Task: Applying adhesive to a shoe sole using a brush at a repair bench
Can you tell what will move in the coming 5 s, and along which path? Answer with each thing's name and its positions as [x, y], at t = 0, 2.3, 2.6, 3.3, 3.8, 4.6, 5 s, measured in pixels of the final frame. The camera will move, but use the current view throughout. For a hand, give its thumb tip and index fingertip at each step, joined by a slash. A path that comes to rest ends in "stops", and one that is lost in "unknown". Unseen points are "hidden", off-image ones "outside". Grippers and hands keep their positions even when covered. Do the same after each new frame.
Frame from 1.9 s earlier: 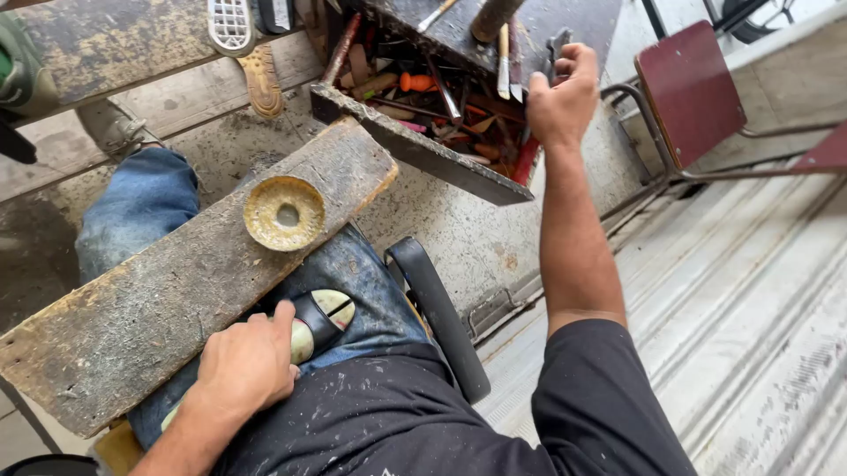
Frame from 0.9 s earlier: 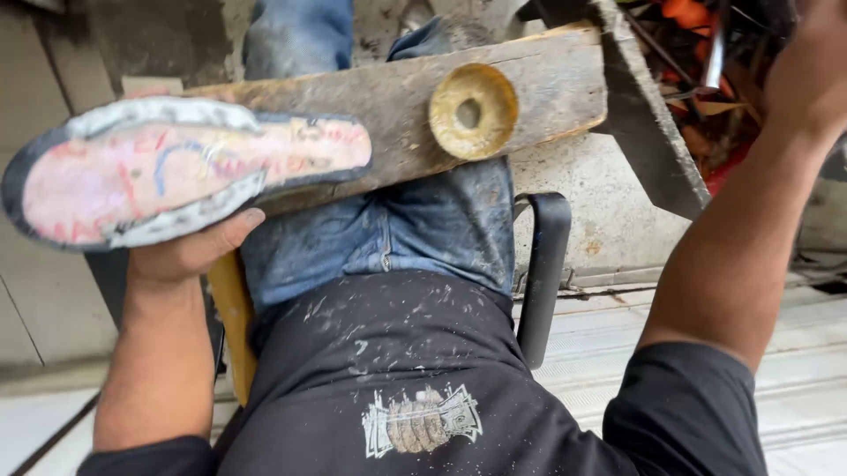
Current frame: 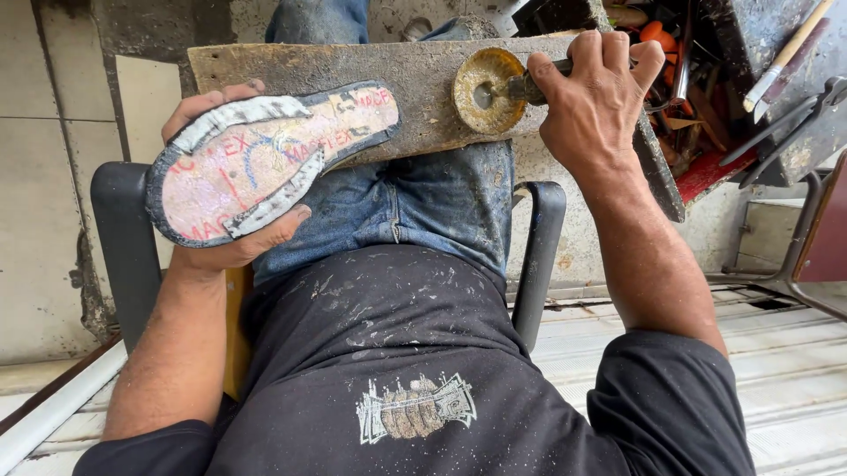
sandal on a yellow-green shoe last: [265, 159] hidden [310, 151] [280, 179] [289, 187] [418, 185] [442, 159]
long wooden-handled brush: [790, 53] outside outside [683, 81] [637, 22] [670, 28] [630, 40]
round yellow glue dish: [490, 91] [490, 91] [490, 91] [490, 91] [513, 88] [513, 91] [519, 93]
grimy brown glue bottle with nozzle: [536, 85] outside stops
right hand: [561, 97]/[534, 58] [777, 66]/[799, 45] [788, 68]/[837, 38] [518, 105]/[521, 98] [527, 75]/[543, 67] [527, 100]/[529, 92] [544, 82]/[556, 66]

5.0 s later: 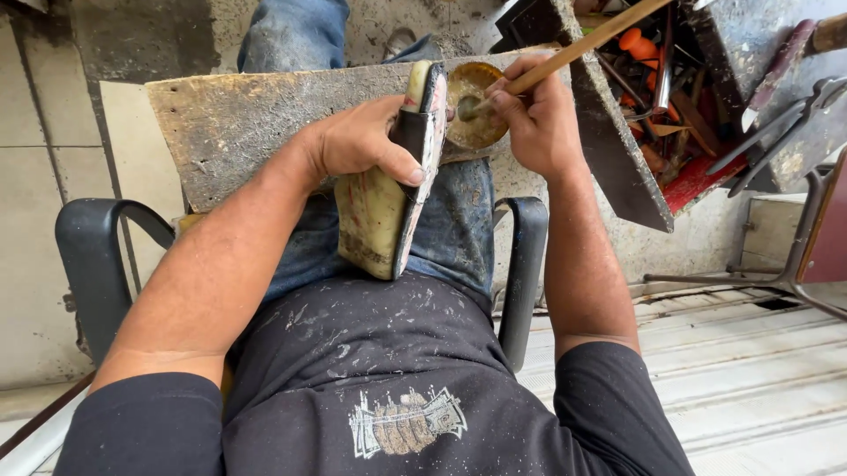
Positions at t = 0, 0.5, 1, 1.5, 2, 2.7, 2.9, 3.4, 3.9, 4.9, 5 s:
sandal on a yellow-green shoe last: [393, 178] [389, 179] [297, 223] [329, 253] [343, 250] [342, 257] [345, 255] [344, 260] [344, 259] [345, 247] [285, 248]
long wooden-handled brush: [576, 50] [622, 45] [557, 174] [526, 233] [517, 315] [508, 332] [490, 257] [511, 204] [472, 289] [493, 333] [613, 228]
left hand: [417, 176]/[432, 151] [404, 186]/[430, 155] [334, 284]/[264, 166] [326, 251]/[307, 198] [330, 257]/[320, 216] [359, 287]/[309, 240] [358, 266]/[307, 235] [358, 274]/[304, 235] [363, 287]/[312, 242] [373, 271]/[339, 184] [319, 293]/[244, 193]
right hand: [500, 93]/[509, 78] [506, 85]/[523, 72] [492, 167]/[527, 161] [402, 222]/[436, 215] [373, 286]/[409, 284] [367, 324]/[390, 329] [372, 265]/[411, 249] [406, 210]/[436, 198] [349, 314]/[387, 298] [365, 383]/[392, 354] [487, 217]/[526, 215]

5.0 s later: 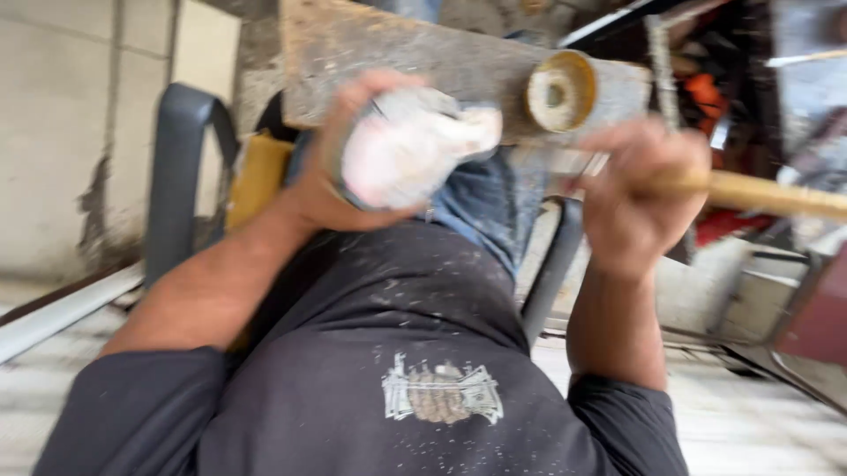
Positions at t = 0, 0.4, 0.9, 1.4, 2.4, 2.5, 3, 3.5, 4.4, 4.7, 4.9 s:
sandal on a yellow-green shoe last: [410, 148] [350, 131] [398, 179] [413, 212] [414, 214] [415, 211] [412, 208] [406, 205] stops
long wooden-handled brush: [721, 188] [732, 85] [710, 101] [659, 126] [652, 106] [625, 131] [589, 136] [580, 225] [709, 82] [694, 62] [713, 79]
left hand: [421, 201]/[399, 85] [279, 55]/[384, 40] [359, 98]/[399, 98] [409, 133]/[455, 163] [416, 139]/[465, 160] [412, 135]/[457, 170] [407, 128]/[440, 173] [402, 122]/[430, 184] [399, 131]/[423, 167] [389, 128]/[414, 175] [392, 129]/[415, 170]
right hand: [594, 167]/[640, 166] [573, 94]/[579, 88] [629, 88]/[640, 92] [549, 124]/[596, 112] [555, 103]/[607, 91] [510, 155]/[559, 134] [504, 136]/[555, 120] [465, 206]/[488, 208] [620, 64]/[649, 71] [569, 85]/[582, 76] [605, 73]/[623, 72]

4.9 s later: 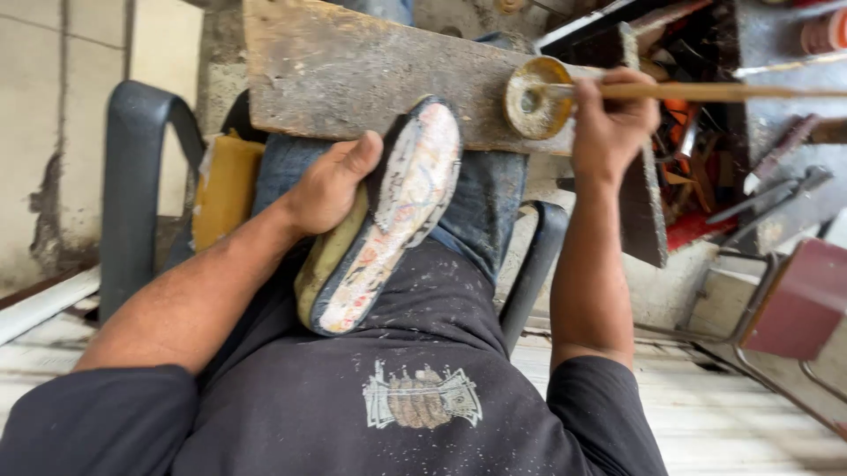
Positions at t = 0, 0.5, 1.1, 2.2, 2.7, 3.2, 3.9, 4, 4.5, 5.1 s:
sandal on a yellow-green shoe last: [384, 218] [385, 224] [386, 220] [379, 220] [377, 222] [373, 224] [379, 220] [382, 218] [379, 207] [363, 208]
long wooden-handled brush: [688, 91] [609, 129] [568, 137] [543, 317] [532, 324] [541, 313] [589, 144] [610, 152] [519, 177] [476, 253]
left hand: [373, 136]/[397, 177] [386, 141]/[415, 188] [384, 138]/[434, 180] [383, 129]/[391, 184] [383, 130]/[380, 179] [378, 134]/[398, 186] [390, 135]/[423, 158] [387, 138]/[417, 160] [368, 131]/[406, 175] [349, 129]/[396, 177]
right hand: [585, 82]/[603, 82] [510, 128]/[544, 121] [474, 162]/[495, 152] [417, 256]/[429, 263] [408, 266]/[418, 273] [418, 252]/[424, 264] [471, 133]/[510, 130] [477, 113]/[519, 127] [435, 201]/[453, 195] [393, 245]/[429, 257]

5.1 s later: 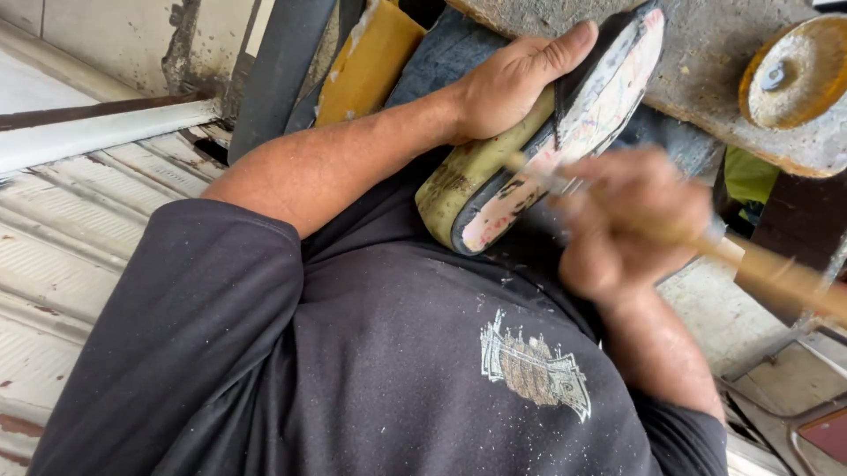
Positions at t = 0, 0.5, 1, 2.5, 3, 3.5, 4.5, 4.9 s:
sandal on a yellow-green shoe last: [543, 132] [541, 134] [549, 43] outside hidden hidden outside outside
long wooden-handled brush: [695, 238] outside outside outside hidden hidden outside outside
left hand: [591, 25]/[592, 109] [578, 25]/[573, 98] outside unknown
right hand: [581, 189]/[622, 219] [778, 100]/[832, 125] [749, 168]/[771, 174] outside unknown

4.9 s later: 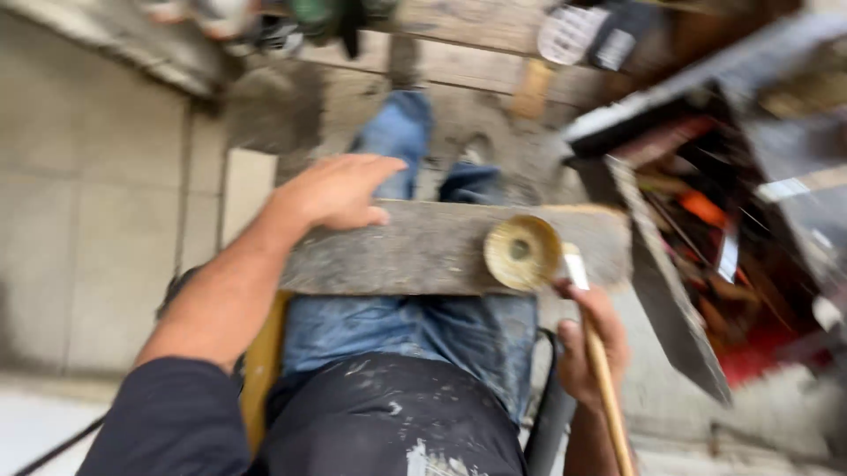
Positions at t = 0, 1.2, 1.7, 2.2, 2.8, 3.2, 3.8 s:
long wooden-handled brush: [600, 370] hidden hidden [526, 313] [745, 299] [801, 249] [793, 416]
round yellow glue dish: [521, 253] hidden hidden [516, 249] [799, 250] outside hidden
worn wooden lap board: [450, 247] [450, 247] [450, 247] [450, 247] [450, 247] [429, 236] [483, 213]
left hand: [383, 224]/[403, 165] [385, 284]/[371, 219] [392, 297]/[379, 229] [368, 297]/[364, 236] [402, 306]/[426, 209] [408, 297]/[433, 209] [404, 254]/[366, 154]

